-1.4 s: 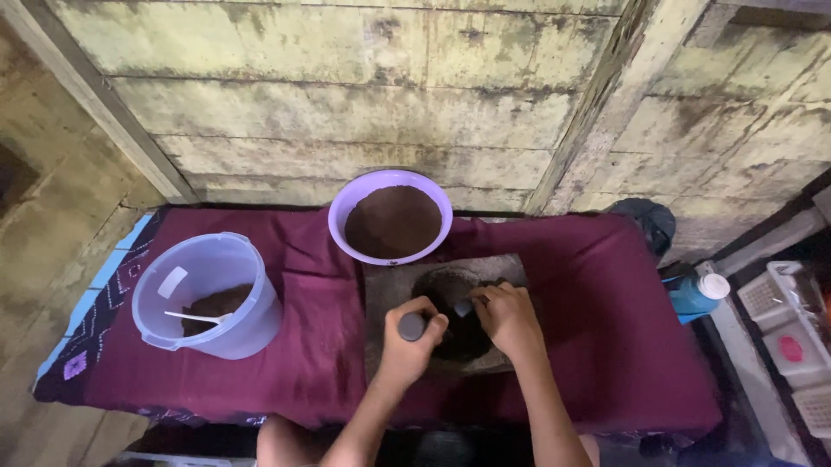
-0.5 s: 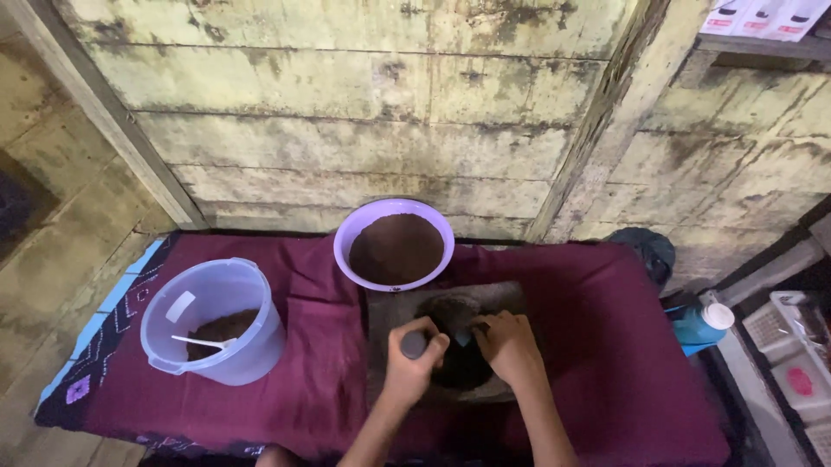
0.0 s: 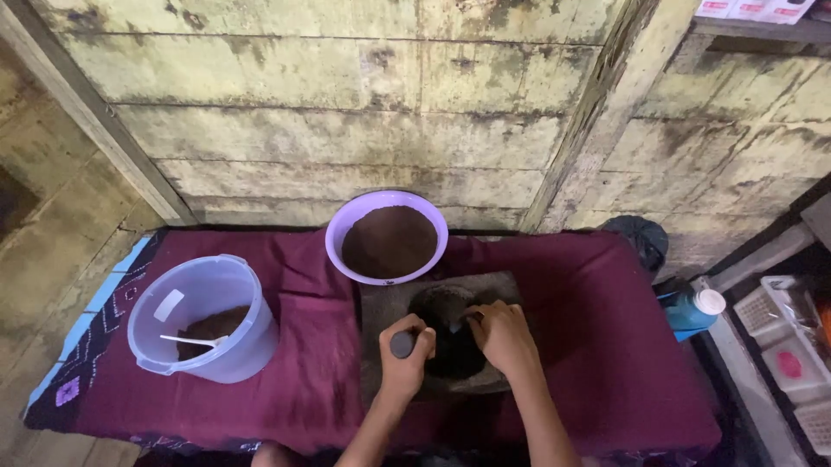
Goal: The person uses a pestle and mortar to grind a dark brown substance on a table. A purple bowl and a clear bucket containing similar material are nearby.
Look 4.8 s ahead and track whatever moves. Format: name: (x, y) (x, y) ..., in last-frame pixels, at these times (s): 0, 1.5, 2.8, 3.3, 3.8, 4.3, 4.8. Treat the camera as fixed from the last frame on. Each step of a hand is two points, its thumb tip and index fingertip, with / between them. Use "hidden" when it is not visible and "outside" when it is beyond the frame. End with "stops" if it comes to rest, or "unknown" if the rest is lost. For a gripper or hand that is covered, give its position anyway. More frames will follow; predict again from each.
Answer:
left hand: (431, 328)/(424, 351) (434, 340)/(424, 357) (418, 330)/(414, 349) (424, 325)/(422, 348) (446, 334)/(440, 351) (451, 344)/(444, 359) (428, 330)/(424, 351)

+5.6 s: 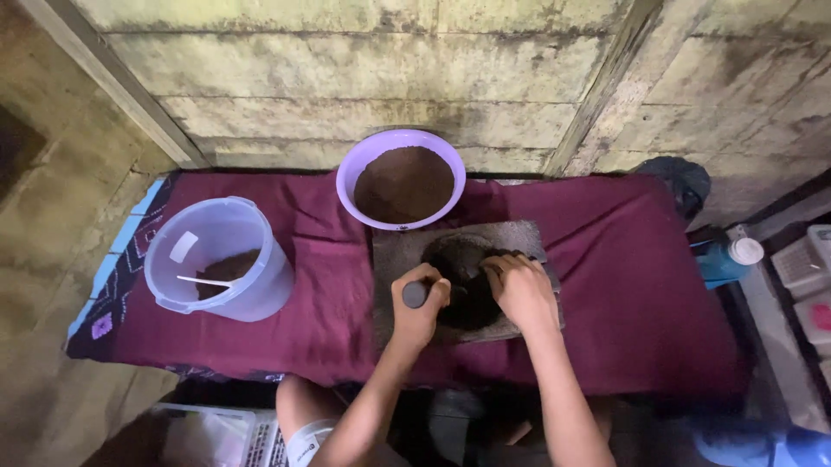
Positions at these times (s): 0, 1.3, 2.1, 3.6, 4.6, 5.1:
wooden pestle: (427, 293) (413, 304) (418, 304) (427, 303) (423, 302) (422, 292)
left hand: (446, 278)/(446, 297) (427, 284)/(421, 303) (443, 289)/(435, 308) (448, 288)/(448, 305) (437, 283)/(437, 304) (438, 274)/(436, 290)

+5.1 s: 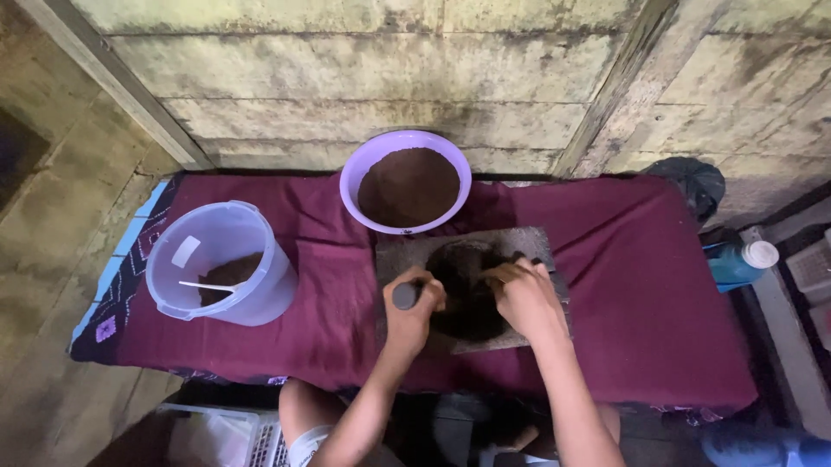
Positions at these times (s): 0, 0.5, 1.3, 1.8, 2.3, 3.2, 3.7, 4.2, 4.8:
wooden pestle: (423, 300) (423, 310) (426, 313) (423, 308) (428, 319) (414, 296) (413, 293) (406, 289) (410, 285)
metal spoon: (486, 280) (487, 272) (489, 275) (484, 272) (489, 275) (519, 276) (517, 285) (481, 270) (488, 257)
left hand: (440, 282)/(439, 298) (453, 295)/(446, 315) (445, 295)/(444, 315) (445, 299)/(439, 313) (452, 299)/(443, 319) (404, 281)/(410, 282) (403, 271)/(407, 274) (400, 278)/(387, 253) (397, 255)/(385, 234)
right hand: (492, 281)/(484, 278) (496, 278)/(487, 271) (496, 280)/(481, 271) (494, 274)/(477, 268) (490, 273)/(486, 268) (523, 277)/(515, 267) (521, 284)/(516, 271) (479, 272)/(471, 268) (492, 261)/(485, 254)

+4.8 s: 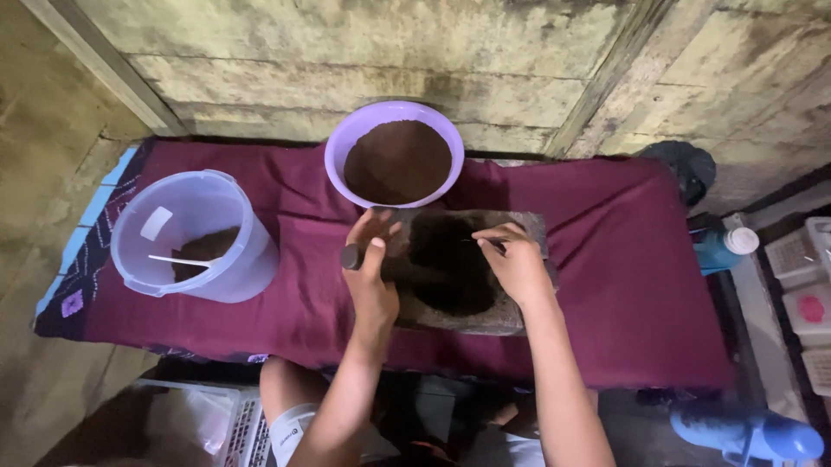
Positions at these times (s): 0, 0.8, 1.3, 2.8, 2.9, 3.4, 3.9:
wooden pestle: (396, 269) (362, 290) (373, 295) (405, 294) (403, 296) (404, 303) (403, 303)
metal spoon: (478, 240) (455, 263) (451, 259) (470, 257) (470, 258) (469, 261) (476, 256)
left hand: (383, 236)/(371, 213) (380, 262)/(379, 300) (399, 276)/(386, 306) (412, 277)/(409, 301) (412, 278)/(407, 302) (407, 282)/(401, 306) (405, 282)/(404, 306)
right hand: (482, 244)/(475, 237) (461, 267)/(451, 263) (460, 260)/(450, 259) (473, 260)/(467, 256) stops

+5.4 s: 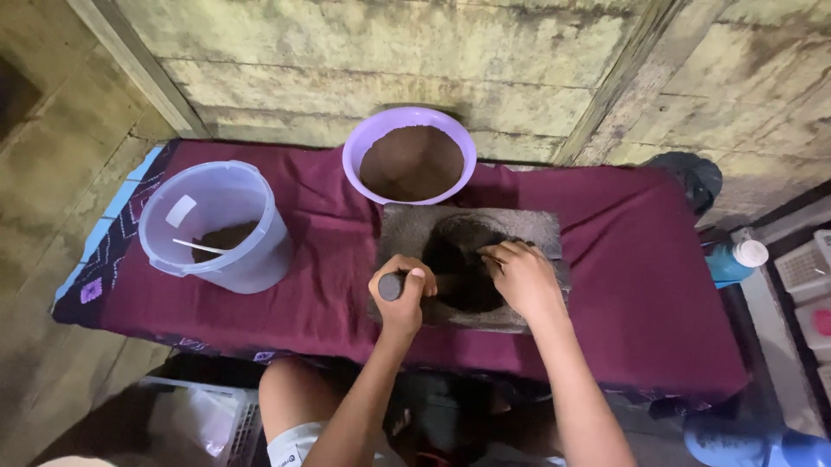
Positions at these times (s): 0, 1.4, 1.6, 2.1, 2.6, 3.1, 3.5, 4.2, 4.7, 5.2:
wooden pestle: (426, 284) (422, 272) (419, 266) (424, 273) (436, 278) (426, 276) (417, 275) (415, 258) (430, 270) (429, 270)
metal spoon: (484, 257) (486, 246) (486, 245) (486, 237) (490, 241) (491, 247) (485, 260) (491, 241) (493, 245) (495, 246)
left hand: (422, 263)/(424, 288) (429, 252)/(428, 275) (437, 250)/(433, 274) (455, 259)/(447, 283) (462, 262)/(456, 284) (444, 253)/(443, 278) (434, 255)/(433, 277) (425, 241)/(419, 265) (456, 250)/(453, 276) (449, 257)/(438, 283)
right hand: (486, 259)/(482, 254) (494, 250)/(485, 246) (492, 250)/(488, 246) (492, 249)/(486, 243) (493, 250)/(486, 244) (488, 249)/(486, 245) (480, 260)/(481, 257) (496, 240)/(489, 240) stops

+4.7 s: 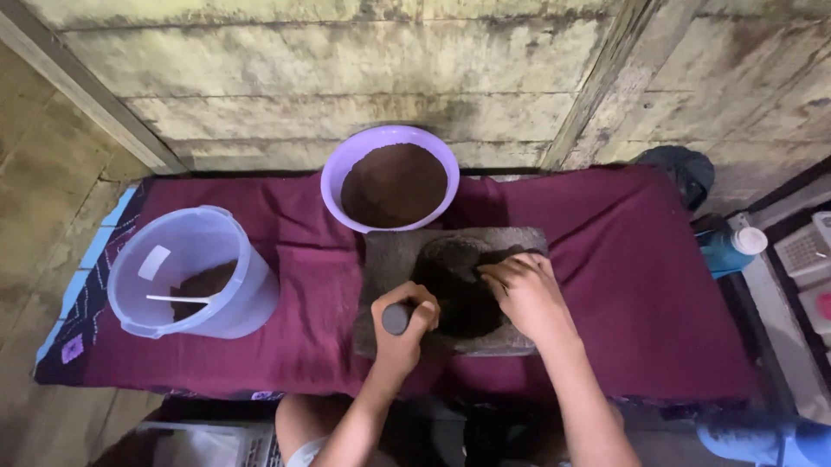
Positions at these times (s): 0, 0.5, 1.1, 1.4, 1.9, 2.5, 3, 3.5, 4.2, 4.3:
wooden pestle: (412, 318) (410, 321) (422, 311) (426, 313) (425, 314) (417, 314) (416, 299) (413, 303) (406, 301) (392, 301)
left hand: (437, 294)/(437, 321) (429, 306)/(420, 334) (447, 292)/(439, 317) (451, 296)/(447, 318) (449, 300)/(444, 315) (442, 293)/(440, 321) (436, 280)/(431, 305) (436, 292)/(429, 312) (432, 286)/(424, 307) (422, 287)/(408, 308)

